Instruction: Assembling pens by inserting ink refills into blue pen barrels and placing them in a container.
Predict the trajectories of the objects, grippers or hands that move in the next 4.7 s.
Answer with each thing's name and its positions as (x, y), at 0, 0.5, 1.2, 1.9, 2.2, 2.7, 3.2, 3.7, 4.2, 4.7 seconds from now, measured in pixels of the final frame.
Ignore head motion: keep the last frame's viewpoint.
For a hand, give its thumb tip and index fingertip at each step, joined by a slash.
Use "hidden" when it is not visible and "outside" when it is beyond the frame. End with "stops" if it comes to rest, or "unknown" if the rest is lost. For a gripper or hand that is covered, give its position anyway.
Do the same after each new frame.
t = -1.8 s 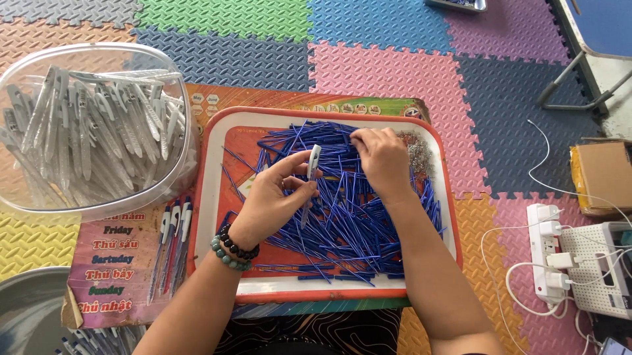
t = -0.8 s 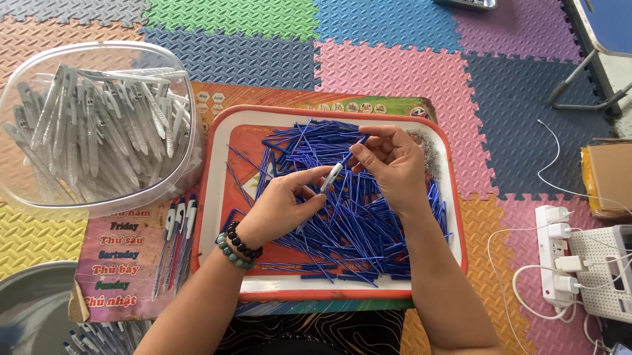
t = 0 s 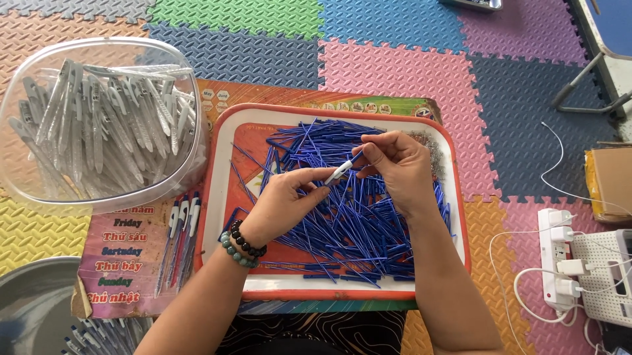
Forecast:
clear pen barrel with white clip: (330, 181) (332, 179) (334, 180) (335, 179) (332, 176) (331, 176) (320, 165) (204, 193) (187, 221) (178, 239)
short blue pen plunger: (357, 156) (360, 158) (363, 158) (361, 160) (358, 157) (356, 159) (344, 143) (221, 161) hidden hidden
left hand: (323, 192)/(333, 168) (325, 190)/(335, 168) (326, 190)/(337, 168) (329, 192)/(339, 170) (326, 187)/(336, 165) (325, 186)/(335, 166) (315, 176)/(322, 154) (205, 206)/(201, 186) (187, 232)/(179, 211) (160, 121)/(163, 110)
right hand: (365, 145)/(364, 138) (372, 143)/(373, 144) (375, 146)/(371, 138) (368, 149)/(373, 144) (365, 149)/(362, 149) (359, 156)/(358, 156) (396, 132)/(401, 130) (399, 155)/(399, 151) (401, 158)/(401, 150) (408, 152)/(401, 133)

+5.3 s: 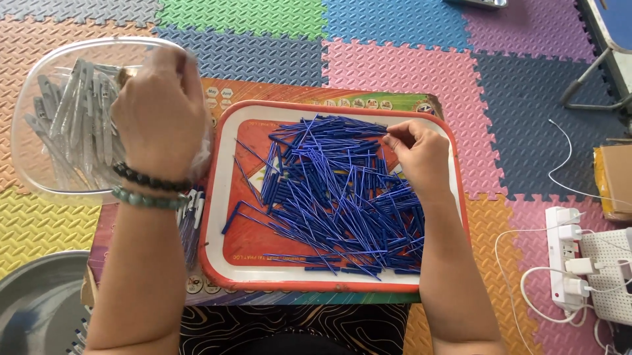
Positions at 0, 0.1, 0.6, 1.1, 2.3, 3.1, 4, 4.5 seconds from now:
thin blue ink refill: hidden hidden hidden hidden (381, 145) (365, 152) hidden hidden
left hand: (189, 66)/(183, 69) (215, 64)/(214, 43) (336, 181)/(340, 147) (337, 188)/(345, 153) (333, 182)/(335, 151) (337, 195)/(346, 165) (331, 176)/(333, 146) (331, 182)/(337, 152)
right hand: (386, 140)/(385, 134) (380, 142)/(380, 135) (359, 143)/(363, 137) (357, 151)/(362, 146) (415, 119)/(412, 123) (374, 135)/(382, 123) (366, 158)/(369, 155) (361, 154)/(362, 145)

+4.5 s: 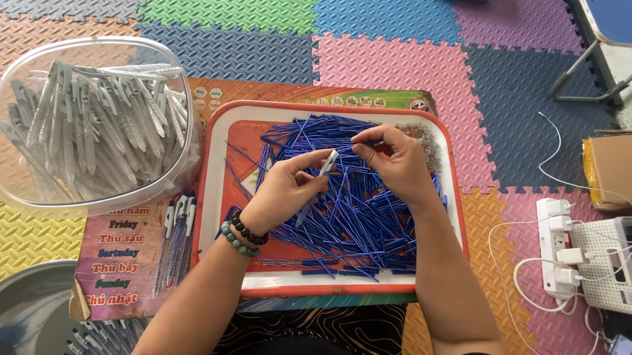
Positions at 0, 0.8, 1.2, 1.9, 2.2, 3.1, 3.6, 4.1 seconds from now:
clear pen barrel with white clip: (319, 179) (322, 177) (326, 175) (326, 175) (327, 174) (328, 175) (327, 177) (303, 159)
short blue pen plunger: (361, 146) (353, 152) (350, 153) (353, 149) (349, 150) (349, 154) (349, 153) (326, 134)
left hand: (323, 180)/(329, 149) (325, 182)/(336, 154) (326, 181)/(337, 157) (326, 184)/(336, 158) (326, 184)/(336, 159) (326, 186)/(336, 161) (327, 188)/(336, 161) (301, 165)/(310, 140)
right hand: (352, 151)/(354, 142) (361, 139)/(362, 133) (357, 143)/(353, 137) (360, 138)/(351, 139) (353, 144)/(345, 145) (352, 147)/(346, 150) (350, 144)/(348, 157) (388, 129)/(393, 135)

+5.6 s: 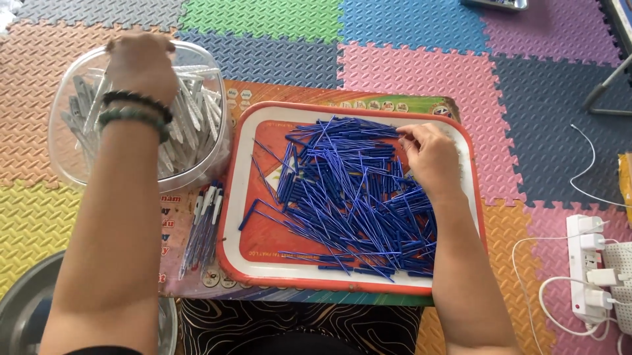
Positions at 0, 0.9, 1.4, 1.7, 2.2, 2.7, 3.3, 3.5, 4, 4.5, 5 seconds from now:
clear pen barrel with white clip: hidden (329, 126) (353, 168) (349, 176) (350, 176) (347, 176) (342, 187) (347, 191) (349, 192) (344, 184) (339, 181)
thin blue ink refill: hidden hidden hidden hidden hidden hidden (378, 155) (393, 144) (385, 148) hidden hidden
left hand: (148, 67)/(172, 53) (326, 117)/(334, 143) (336, 194)/(348, 157) (339, 202)/(351, 167) (340, 201)/(352, 167) (337, 199)/(348, 165) (340, 191)/(347, 173) (340, 198)/(350, 180) (341, 202)/(352, 183) (340, 194)/(349, 174) (338, 188)/(344, 168)
right hand: (404, 144)/(399, 131) (395, 132)/(393, 126) (370, 146)/(372, 144) (386, 140)/(388, 129) (372, 149)/(377, 142) (369, 147)/(369, 146) (396, 136)/(402, 123) (425, 122)/(432, 117) (406, 127)/(414, 121) (390, 135)/(381, 142) (382, 152)/(382, 151)

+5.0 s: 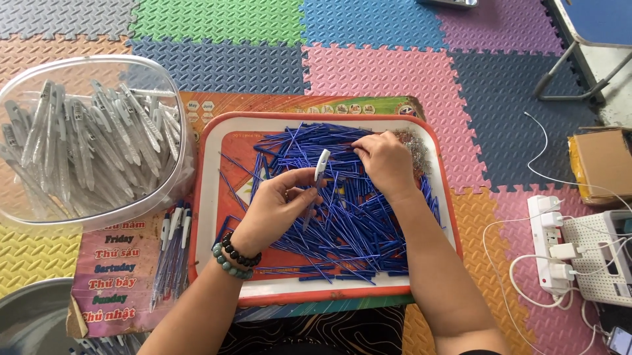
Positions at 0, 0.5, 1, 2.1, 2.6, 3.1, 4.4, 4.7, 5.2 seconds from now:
short blue pen plunger: hidden hidden (358, 131) (347, 148) (346, 149) (348, 149) (351, 147) (350, 148) (344, 153)
right hand: (356, 150)/(356, 148) (354, 161)/(354, 155) (352, 142)/(359, 133) (355, 136)/(355, 126) (354, 138)/(356, 129) (354, 142)/(354, 132) (358, 141)/(356, 131) (359, 140)/(357, 131) (352, 145)/(352, 141)

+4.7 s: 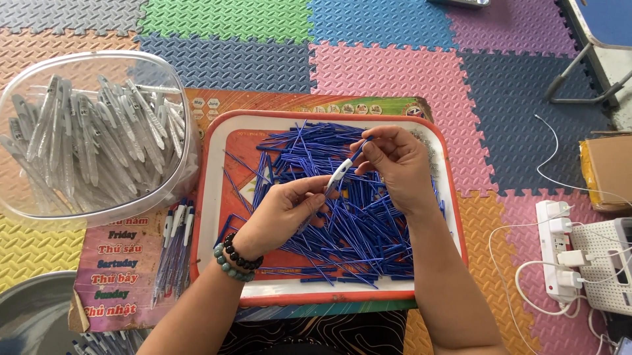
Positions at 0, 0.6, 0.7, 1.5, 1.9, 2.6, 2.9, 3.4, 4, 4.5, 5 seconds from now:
clear pen barrel with white clip: (331, 184) (329, 184) (329, 183) (328, 182) (327, 182) (328, 183) (310, 171) (170, 243) hidden hidden hidden
clear pen barrel with white clip: hidden hidden hidden hidden hidden hidden hidden hidden hidden (94, 103) (334, 175)
short blue pen plunger: (358, 151) (352, 156) (354, 154) (349, 158) (347, 161) (351, 158) (326, 137) hidden hidden hidden hidden
left hand: (321, 199)/(333, 177) (320, 197)/(331, 175) (318, 196)/(329, 175) (317, 196)/(327, 174) (316, 196)/(326, 175) (317, 197)/(329, 177) (306, 180)/(309, 157) (166, 245)/(168, 223) (113, 182)/(114, 171) (95, 121)/(82, 122) (331, 173)/(334, 159)
right hand: (368, 143)/(366, 134) (361, 148)/(360, 144) (366, 143)/(358, 145) (350, 152)/(349, 158) (346, 154)/(348, 164) (356, 152)/(351, 155) (395, 144)/(396, 143) (397, 160)/(399, 157) (396, 150)/(392, 143) (390, 146)/(390, 135) (370, 138)/(373, 133)

